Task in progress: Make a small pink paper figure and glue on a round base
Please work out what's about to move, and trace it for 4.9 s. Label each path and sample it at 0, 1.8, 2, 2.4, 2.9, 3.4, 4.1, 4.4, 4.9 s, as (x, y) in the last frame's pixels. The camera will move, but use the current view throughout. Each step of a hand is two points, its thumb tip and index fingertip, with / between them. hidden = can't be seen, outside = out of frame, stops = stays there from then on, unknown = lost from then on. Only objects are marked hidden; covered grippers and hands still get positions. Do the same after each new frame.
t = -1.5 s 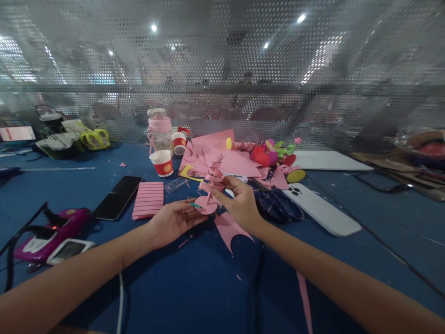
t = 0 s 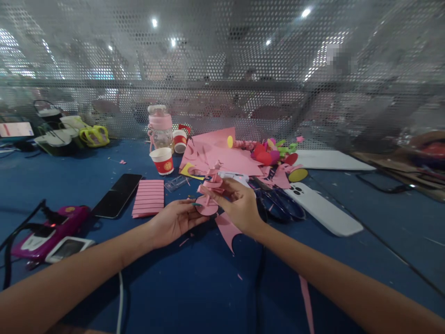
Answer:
pink paper figure with round base: (211, 189) (260, 73) (241, 96) (239, 101) (212, 143) (189, 133) (176, 172) (182, 165) (168, 172)
left hand: (198, 207)/(203, 200) (187, 197)/(200, 194) (188, 196)/(200, 195) (189, 195)/(202, 194) (190, 196)/(202, 193) (190, 200)/(194, 196) (195, 204)/(200, 203) stops
right hand: (206, 193)/(207, 187) (245, 90)/(252, 82) (223, 120)/(227, 119) (227, 113)/(230, 114) (206, 132)/(212, 137) (188, 140)/(186, 143) (175, 171)/(172, 169) (177, 168)/(174, 167) (182, 168)/(179, 165)

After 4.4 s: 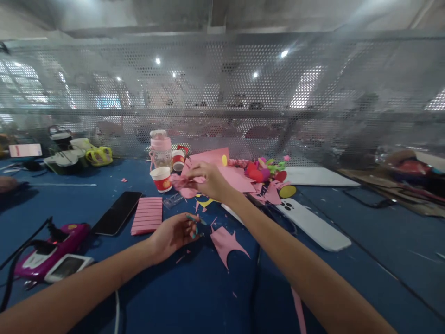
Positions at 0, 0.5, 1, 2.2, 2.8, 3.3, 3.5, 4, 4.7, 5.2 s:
pink paper figure with round base: (181, 184) (169, 190) (182, 185) (190, 184) (172, 193) (170, 204) (197, 179) (183, 187) (201, 179) (191, 187)
right hand: (177, 186)/(175, 185) (182, 186)/(179, 183) (184, 188)/(180, 187) (191, 186)/(187, 187) (180, 194)/(173, 192) (179, 195)/(174, 193) (192, 182)/(190, 181) (188, 187)/(183, 186) (199, 178)/(197, 182) (190, 190)/(190, 187)

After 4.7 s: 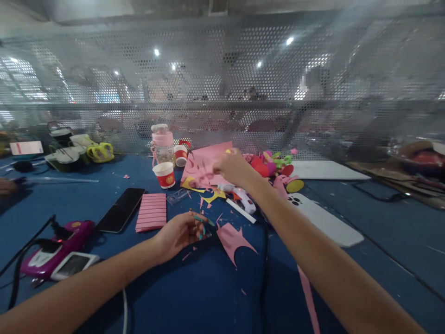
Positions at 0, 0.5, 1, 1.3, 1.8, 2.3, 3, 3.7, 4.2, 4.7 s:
pink paper figure with round base: (204, 174) (195, 183) (193, 184) (193, 185) (195, 184) (200, 186) (198, 191) stops
left hand: (200, 219)/(206, 221) (202, 222)/(205, 208) (199, 215)/(194, 201) (197, 212)/(193, 195) (192, 209)/(191, 199) (192, 220)/(196, 203) (206, 232)/(206, 211) stops
right hand: (203, 174)/(200, 178) (194, 186)/(194, 183) (190, 191)/(194, 187) (192, 192)/(196, 186) (195, 194)/(195, 188) (198, 194)/(197, 189) (199, 197)/(203, 189) (192, 186)/(194, 180) stops

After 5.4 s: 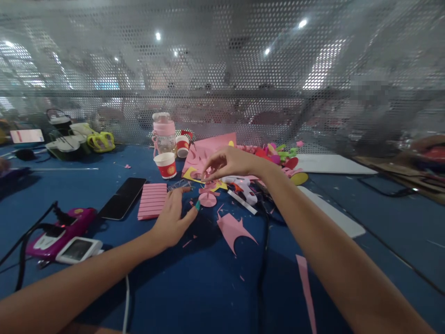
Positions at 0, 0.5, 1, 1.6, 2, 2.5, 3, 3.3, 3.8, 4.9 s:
pink paper figure with round base: (207, 186) (210, 175) (199, 178) (201, 181) (201, 180) (201, 180) (201, 174) (202, 175) (218, 172) (214, 172)
right hand: (206, 183)/(205, 178) (207, 163)/(218, 162) (202, 173)/(202, 167) (201, 174)/(201, 169) (202, 173)/(202, 169) (201, 174)/(206, 169) (206, 155)/(212, 157) (207, 156)/(217, 158) (211, 160)/(229, 159) (215, 159)/(232, 160)

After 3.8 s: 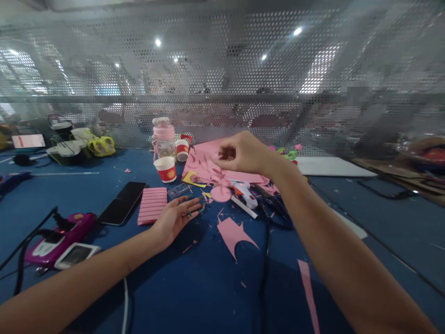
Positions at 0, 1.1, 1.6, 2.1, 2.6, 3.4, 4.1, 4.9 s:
pink paper figure with round base: (218, 176) (214, 177) (218, 177) (208, 186) (208, 180) (209, 173) (215, 177) (206, 182)
right hand: (211, 165)/(229, 164) (215, 164)/(232, 165) (215, 164)/(240, 162) (215, 159)/(239, 163) (218, 154)/(238, 160) (218, 153)/(236, 160) (217, 162)/(232, 166) (207, 168)/(222, 172)

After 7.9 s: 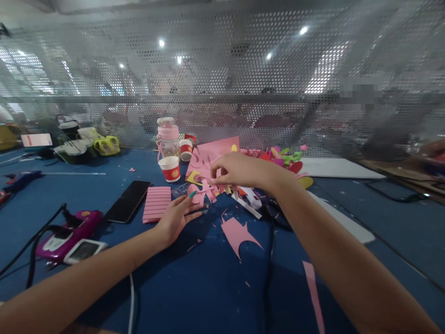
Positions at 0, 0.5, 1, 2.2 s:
right hand: (210, 182)/(218, 185) (200, 170)/(210, 166) (194, 172)/(204, 174) (215, 173)/(226, 180)

